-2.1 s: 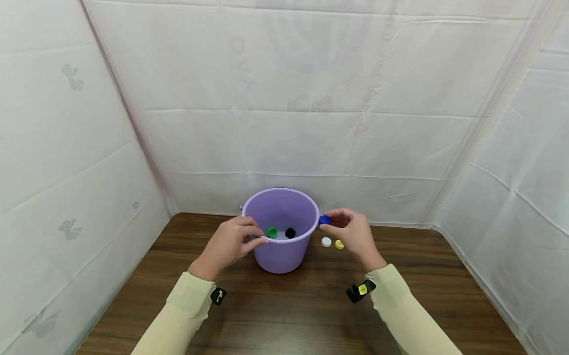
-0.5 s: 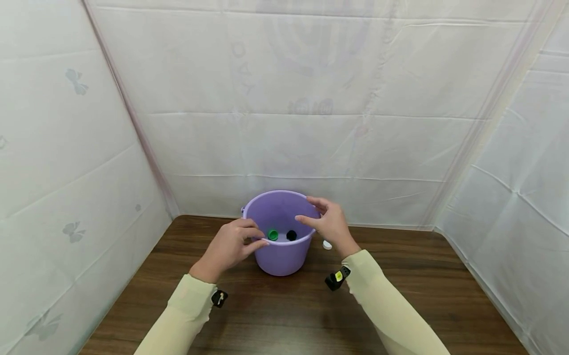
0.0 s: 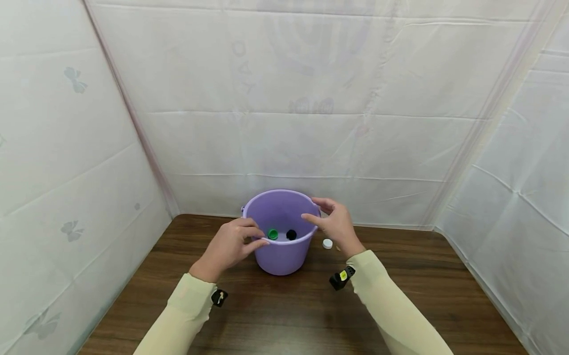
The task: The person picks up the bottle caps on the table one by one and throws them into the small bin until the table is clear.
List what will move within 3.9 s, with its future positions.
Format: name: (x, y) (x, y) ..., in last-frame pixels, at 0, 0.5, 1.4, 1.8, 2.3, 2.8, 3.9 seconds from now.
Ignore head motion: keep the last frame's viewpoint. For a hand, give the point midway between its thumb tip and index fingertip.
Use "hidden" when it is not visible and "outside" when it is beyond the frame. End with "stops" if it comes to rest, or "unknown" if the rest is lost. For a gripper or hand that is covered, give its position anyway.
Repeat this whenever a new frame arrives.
right hand: (300, 208) (313, 211) (329, 226) (331, 234) (334, 240) (333, 244) (333, 247)

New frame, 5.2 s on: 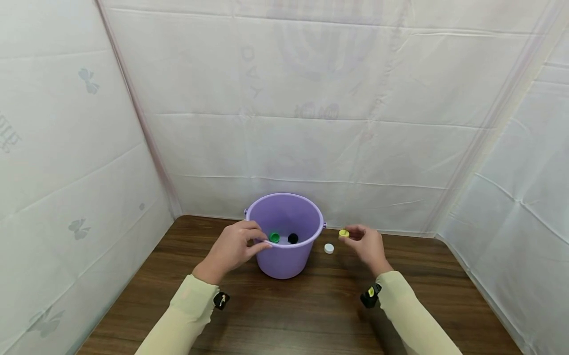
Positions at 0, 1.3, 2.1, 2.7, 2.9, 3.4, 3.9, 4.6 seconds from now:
yellow bottle cap: (343, 234) (326, 214) (315, 212) (307, 211) (306, 211) (298, 226) (290, 242) (290, 242)
right hand: (336, 235) (317, 216) (306, 212) (299, 213) (298, 213) (296, 209) (298, 209) (311, 212)

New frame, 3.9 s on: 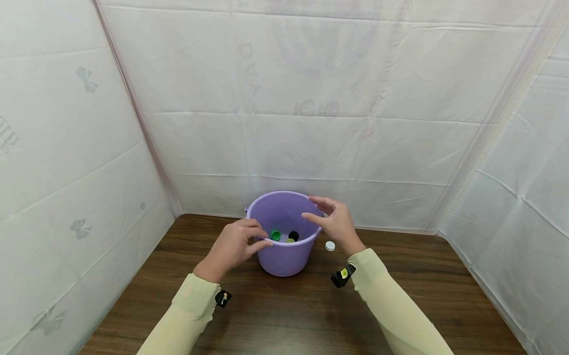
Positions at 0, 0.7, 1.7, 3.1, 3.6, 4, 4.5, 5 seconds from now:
right hand: (299, 207) (311, 210) (323, 221) (324, 240) (323, 244) stops

